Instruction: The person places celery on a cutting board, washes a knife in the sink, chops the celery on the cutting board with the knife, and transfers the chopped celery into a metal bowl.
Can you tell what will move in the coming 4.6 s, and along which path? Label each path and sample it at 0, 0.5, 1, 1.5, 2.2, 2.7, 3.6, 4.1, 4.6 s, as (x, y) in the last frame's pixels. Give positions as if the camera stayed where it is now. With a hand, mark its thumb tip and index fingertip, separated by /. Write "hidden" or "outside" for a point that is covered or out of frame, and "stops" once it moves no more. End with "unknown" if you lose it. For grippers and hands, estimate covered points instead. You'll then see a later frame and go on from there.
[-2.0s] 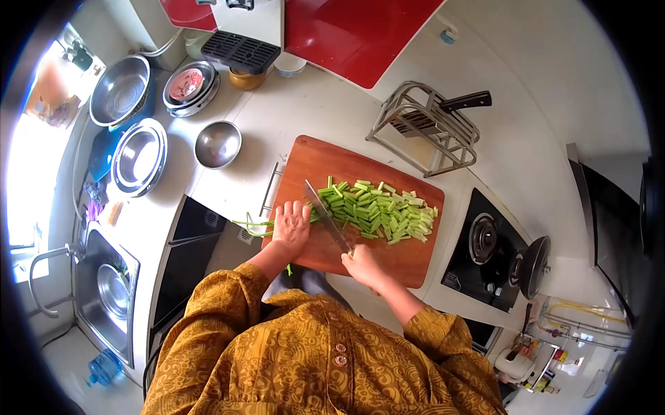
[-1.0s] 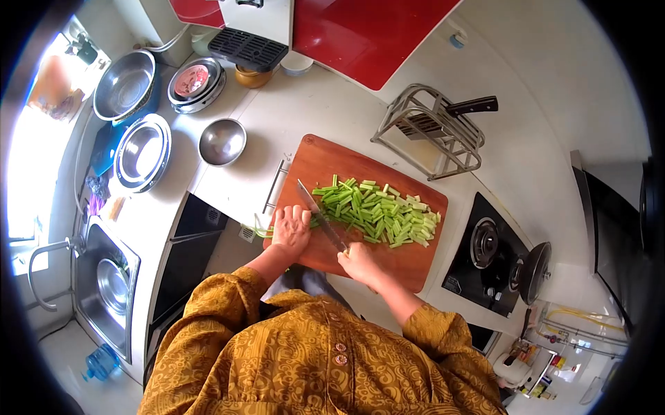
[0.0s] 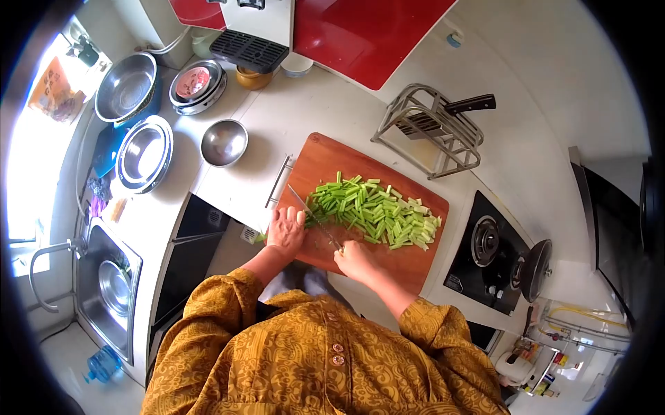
cleaver with wooden handle: (313, 216) (325, 200) (309, 212) (330, 197) (318, 196) (310, 210) (307, 202) (332, 192) (313, 191)
green celery: (291, 224) (294, 217) (297, 223) (313, 215) (301, 217) (301, 217) (304, 211) (310, 207) (375, 210)
left hand: (305, 232)/(299, 219) (309, 221)/(307, 215) (298, 227)/(299, 222) (314, 221)/(310, 213) (303, 224)/(302, 219) (308, 227)/(303, 213) (301, 219)/(301, 214) (312, 214)/(307, 204) (301, 216)/(303, 210)
right hand: (336, 252)/(344, 255) (334, 238)/(341, 242) (330, 248)/(338, 256) (340, 233)/(346, 241) (323, 238)/(328, 248) (330, 244)/(340, 248) (324, 242)/(332, 245) (340, 232)/(346, 243) (320, 233)/(327, 238)

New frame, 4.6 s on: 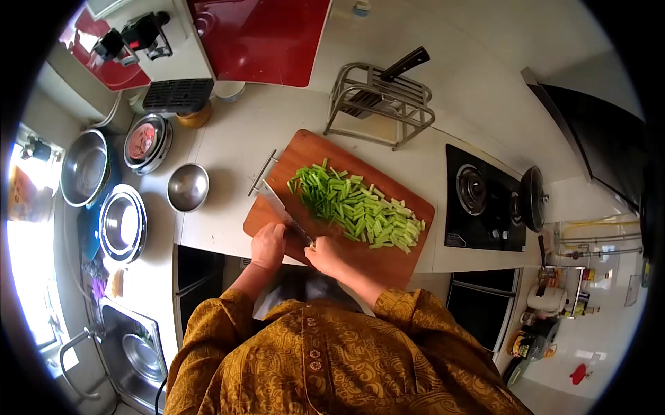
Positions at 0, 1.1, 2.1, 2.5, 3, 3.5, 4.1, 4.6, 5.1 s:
cleaver with wooden handle: (284, 212) (399, 177) (276, 205) (279, 187) (263, 187) stops
perforated steel colander bowl: (123, 223) (123, 223) (123, 223) (120, 225) (116, 225) (101, 239) (73, 299) (111, 249) (186, 207)
shallow steel bowl: (122, 222) (122, 222) (122, 222) (122, 222) (119, 223) (109, 238) (118, 227) (116, 221) (116, 221)
left hand: (283, 237)/(282, 231) (246, 255)/(237, 248) (160, 269)/(163, 271) (127, 258)/(132, 265) (112, 255)/(119, 260) (95, 275)/(102, 277) (82, 331)/(88, 332) (93, 282)/(98, 284) (141, 245)/(147, 246)
right hand: (306, 248)/(315, 250) (426, 204)/(433, 185) (271, 252)/(275, 230) (269, 236)/(272, 211) (237, 233)/(233, 211) (120, 281)/(107, 263) (118, 249)/(115, 250) (171, 267)/(170, 263) (404, 257)/(409, 248)

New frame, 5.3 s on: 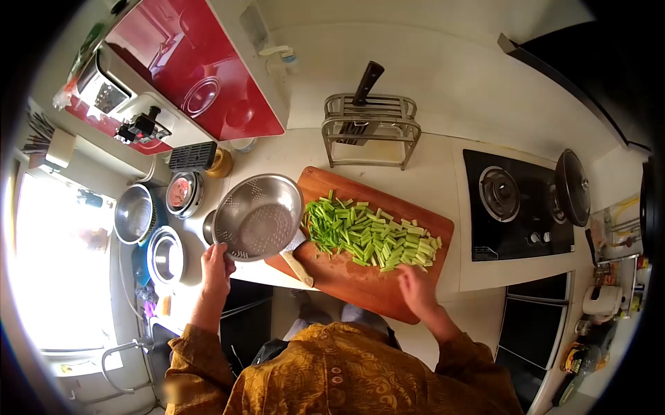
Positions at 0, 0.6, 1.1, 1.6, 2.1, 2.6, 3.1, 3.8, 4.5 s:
cleaver with wooden handle: (293, 249) (284, 239) (304, 255) (430, 274) (439, 264) (450, 239) (465, 240) (432, 246) (424, 235)
perforated steel colander bowl: (258, 217) (238, 203) (249, 195) (255, 188) stops
left hand: (222, 244)/(226, 249) (211, 231)/(215, 238) (221, 218)/(223, 223) (246, 211)/(249, 216) (291, 250)/(275, 228) (295, 263)/(275, 244) (406, 263)/(413, 224) (426, 269)/(435, 229) (419, 247)/(429, 232)
right hand: (400, 278)/(401, 266) (289, 271)/(291, 240) (337, 297)/(342, 274) (407, 315)/(423, 306) (414, 301)/(430, 295) (433, 279)/(444, 270) (464, 273)/(460, 274) (419, 284)/(417, 288) (404, 284)/(406, 293)

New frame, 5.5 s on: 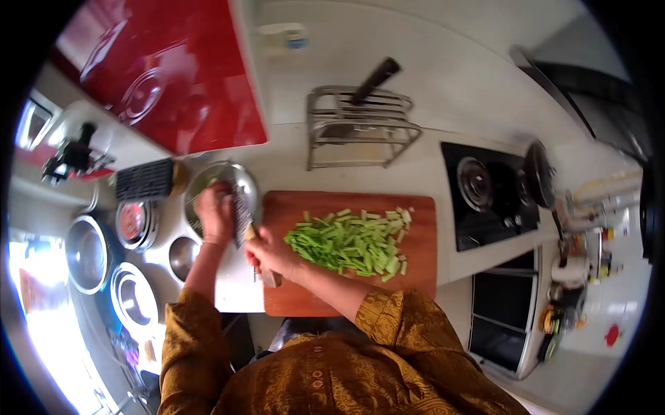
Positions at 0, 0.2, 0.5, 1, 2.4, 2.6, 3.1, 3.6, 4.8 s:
cleaver with wooden handle: (244, 216) (279, 234) (425, 224) (410, 243) (415, 242) (352, 220) (228, 204) (305, 235) (390, 262)
left hand: (231, 199)/(226, 190) (210, 202)/(206, 194) (324, 229)/(325, 207) (389, 255)/(385, 211) (415, 267)/(420, 244) (361, 249)/(360, 222) (217, 202)/(211, 189) (232, 207)/(227, 200) (386, 283)/(391, 261)
right hand: (245, 243)/(249, 246) (305, 280)/(307, 282) (428, 272)/(433, 261) (435, 277)/(433, 259) (401, 294)/(401, 299) (354, 283)/(358, 284) (233, 242)/(239, 246) (325, 285)/(325, 287) (368, 307)/(371, 315)

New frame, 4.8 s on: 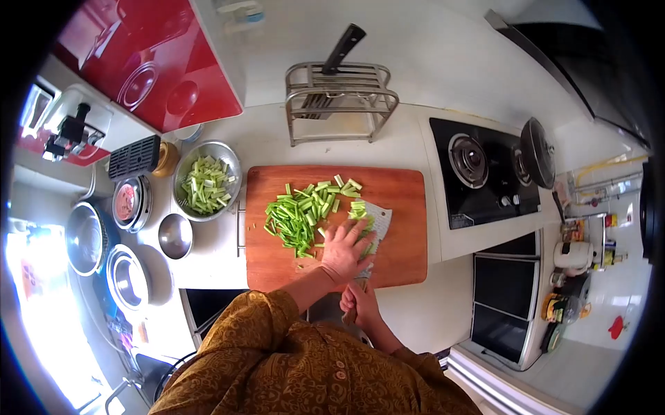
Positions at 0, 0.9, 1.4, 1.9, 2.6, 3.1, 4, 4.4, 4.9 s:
cleaver with wooden handle: (372, 234) (217, 202) (379, 192) (370, 181) (354, 218) (343, 225) (232, 182) (211, 173) (239, 196)
green celery: (310, 215) (310, 215) (310, 215) (310, 215) (319, 226) (323, 219) (231, 184) (210, 180) (205, 184)
left hand: (368, 256)/(372, 232) (202, 173)/(195, 171) (283, 205)/(274, 180) (325, 209)/(312, 177) (328, 267)/(305, 219) (345, 239)/(340, 213) (234, 186)/(222, 164) (192, 173)/(191, 162) (196, 172)/(194, 169)
right hand: (350, 281)/(353, 290) (232, 233)/(237, 235) (385, 233)/(385, 239) (395, 205)/(399, 208) (373, 254)/(375, 255) (347, 267)/(351, 270) (246, 212)/(251, 218) (214, 198)/(219, 202) (267, 240)/(268, 243)

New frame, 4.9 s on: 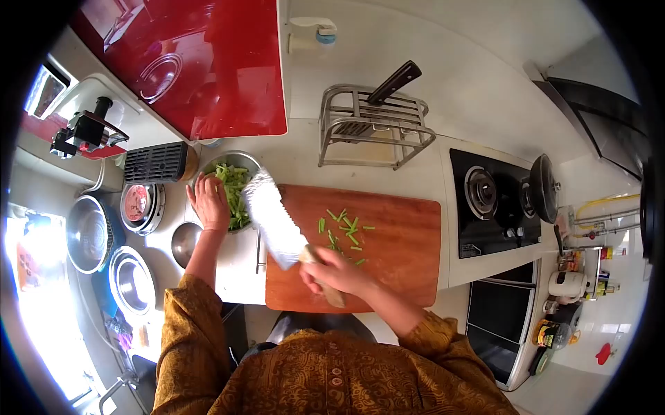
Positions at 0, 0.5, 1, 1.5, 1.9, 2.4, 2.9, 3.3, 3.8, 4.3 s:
cleaver with wooden handle: (276, 221) (373, 231) (363, 267) (385, 273) (342, 260) (256, 200) (281, 217) (372, 239) (400, 238) (401, 234)
left hand: (221, 184)/(218, 181) (336, 230)/(336, 206) (308, 269)/(306, 244) (345, 286)/(336, 251) (354, 287)/(338, 246) (264, 206)/(254, 188) (215, 182)/(210, 173) (245, 197)/(233, 172) (286, 285)/(268, 258) (303, 285)/(272, 270)
right hand: (304, 268)/(302, 270) (394, 270)/(396, 255) (391, 302)/(389, 288) (388, 305)/(388, 313) (338, 300)/(339, 307) (266, 246)/(269, 253) (302, 269)/(304, 273) (378, 286)/(389, 270) (407, 281)/(419, 260) (410, 286)/(424, 256)

